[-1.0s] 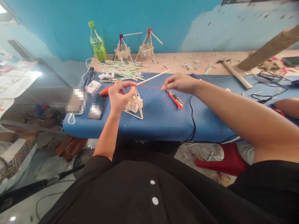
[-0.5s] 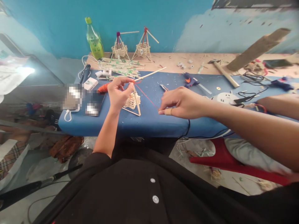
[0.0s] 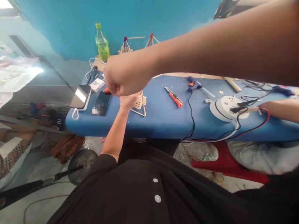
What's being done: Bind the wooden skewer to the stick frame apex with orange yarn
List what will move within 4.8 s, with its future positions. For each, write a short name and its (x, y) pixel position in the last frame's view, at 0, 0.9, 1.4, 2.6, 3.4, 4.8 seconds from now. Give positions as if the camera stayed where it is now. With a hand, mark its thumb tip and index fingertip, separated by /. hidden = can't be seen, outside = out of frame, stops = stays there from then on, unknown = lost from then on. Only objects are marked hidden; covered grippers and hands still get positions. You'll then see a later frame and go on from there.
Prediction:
orange yarn strand: (145, 93) (130, 85) (135, 78) (150, 91) (135, 66) (140, 85)
right hand: (125, 87)/(125, 95) (117, 88)/(114, 90) (126, 72)/(126, 70) (162, 100)/(160, 101) (131, 46)/(126, 46) (142, 82)/(139, 83)

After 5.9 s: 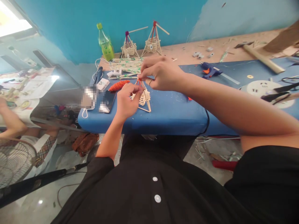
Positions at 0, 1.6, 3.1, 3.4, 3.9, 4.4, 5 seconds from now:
orange yarn strand: (140, 83) (144, 85) stops
left hand: (140, 91)/(142, 93) (137, 87)/(139, 86) (135, 100)/(134, 91) (132, 101)/(134, 93) (143, 103)/(134, 94) (142, 103)/(135, 93) (140, 103)/(133, 93)
right hand: (141, 82)/(138, 83) (139, 80)/(148, 86) (139, 79)/(142, 85) stops

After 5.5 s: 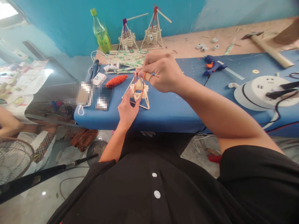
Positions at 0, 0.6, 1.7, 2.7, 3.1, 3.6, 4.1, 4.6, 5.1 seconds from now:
long wooden skewer: hidden hidden (149, 66) (157, 58) (156, 58) (155, 59) (146, 67) (158, 62) (158, 61)
orange yarn strand: (143, 82) (143, 83) (170, 63) (148, 74) (146, 70) (128, 62) (134, 68) (148, 88) (148, 85)
left hand: (138, 100)/(131, 89) (130, 94)/(127, 89) (135, 71)/(139, 74) (135, 72)/(139, 74) (134, 72)/(139, 74) (137, 72)/(139, 73) (137, 74)/(137, 75) (138, 74)/(135, 77) (138, 74)/(144, 72)
right hand: (136, 74)/(140, 79) (138, 73)/(138, 81) (160, 56)/(161, 68) (157, 65)/(157, 69) (149, 60)/(150, 63) (110, 42)/(111, 46) outside/(120, 8) (158, 104)/(157, 108) (155, 93)/(154, 95)

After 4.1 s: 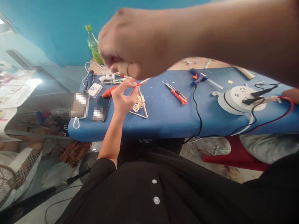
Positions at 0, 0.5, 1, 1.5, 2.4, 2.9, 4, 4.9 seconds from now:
long wooden skewer: (145, 81) (156, 76) (156, 76) (156, 76) (155, 77) stops
orange yarn strand: (135, 83) (147, 99) (146, 96) (141, 91) (144, 90) (142, 89) stops
left hand: (137, 87)/(136, 88) (137, 87)/(135, 90) (137, 87)/(143, 85) stops
right hand: (111, 20)/(124, 33) (158, 115)/(157, 118) (153, 103)/(152, 105) (136, 103)/(143, 89) (145, 92)/(147, 92) (139, 99)/(146, 92) (142, 100)/(136, 99) (144, 98)/(141, 98)

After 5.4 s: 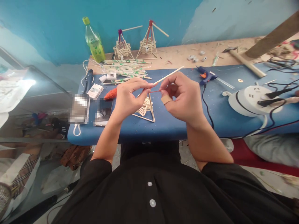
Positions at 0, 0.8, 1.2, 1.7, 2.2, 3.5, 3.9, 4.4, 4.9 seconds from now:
long wooden skewer: (167, 76) (158, 82) (156, 84) (154, 84) (156, 83) (165, 76) (165, 76) (170, 75) (168, 76)
orange yarn strand: (155, 91) (149, 85) (148, 83) (145, 82) (143, 79) (144, 91) stops
left hand: (149, 89)/(155, 88) (147, 90)/(148, 82) (146, 90)/(148, 82) (148, 90)/(153, 90) (137, 88)/(150, 90) (145, 96)/(139, 87) (146, 97)/(139, 88) (148, 96)/(141, 87) (146, 93)/(141, 87)
right hand: (159, 92)/(162, 90) (164, 77)/(156, 75) (159, 76)/(150, 75) (145, 78)/(143, 77) (142, 72)/(138, 73) (150, 96)/(149, 96) (146, 99)/(144, 100) (150, 100)/(147, 100) (154, 102)/(154, 106)

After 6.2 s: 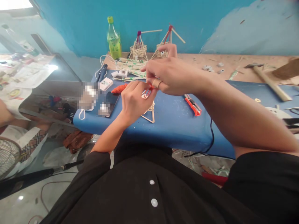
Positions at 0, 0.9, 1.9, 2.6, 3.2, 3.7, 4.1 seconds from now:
wooden stick pyramid frame: (149, 108) (146, 104) (144, 104) (144, 104) (150, 105) stops
long wooden skewer: hidden (178, 78) (171, 79) (171, 79) (178, 78) (179, 78) (166, 81)
orange yarn strand: (150, 87) (151, 87) (149, 89) (148, 89) (156, 88) (159, 84) (159, 82)
left hand: (155, 86)/(150, 92) (150, 80)/(146, 88) (144, 93)/(152, 79) (150, 94)/(154, 85) (156, 91)/(162, 87) (159, 83)/(159, 86) (156, 81)/(156, 84)
right hand: (148, 78)/(145, 80) (151, 93)/(149, 88) (153, 93)/(154, 93) (148, 93)/(148, 95) (161, 93)/(162, 97) (165, 89)/(167, 90) (165, 80)/(166, 83)

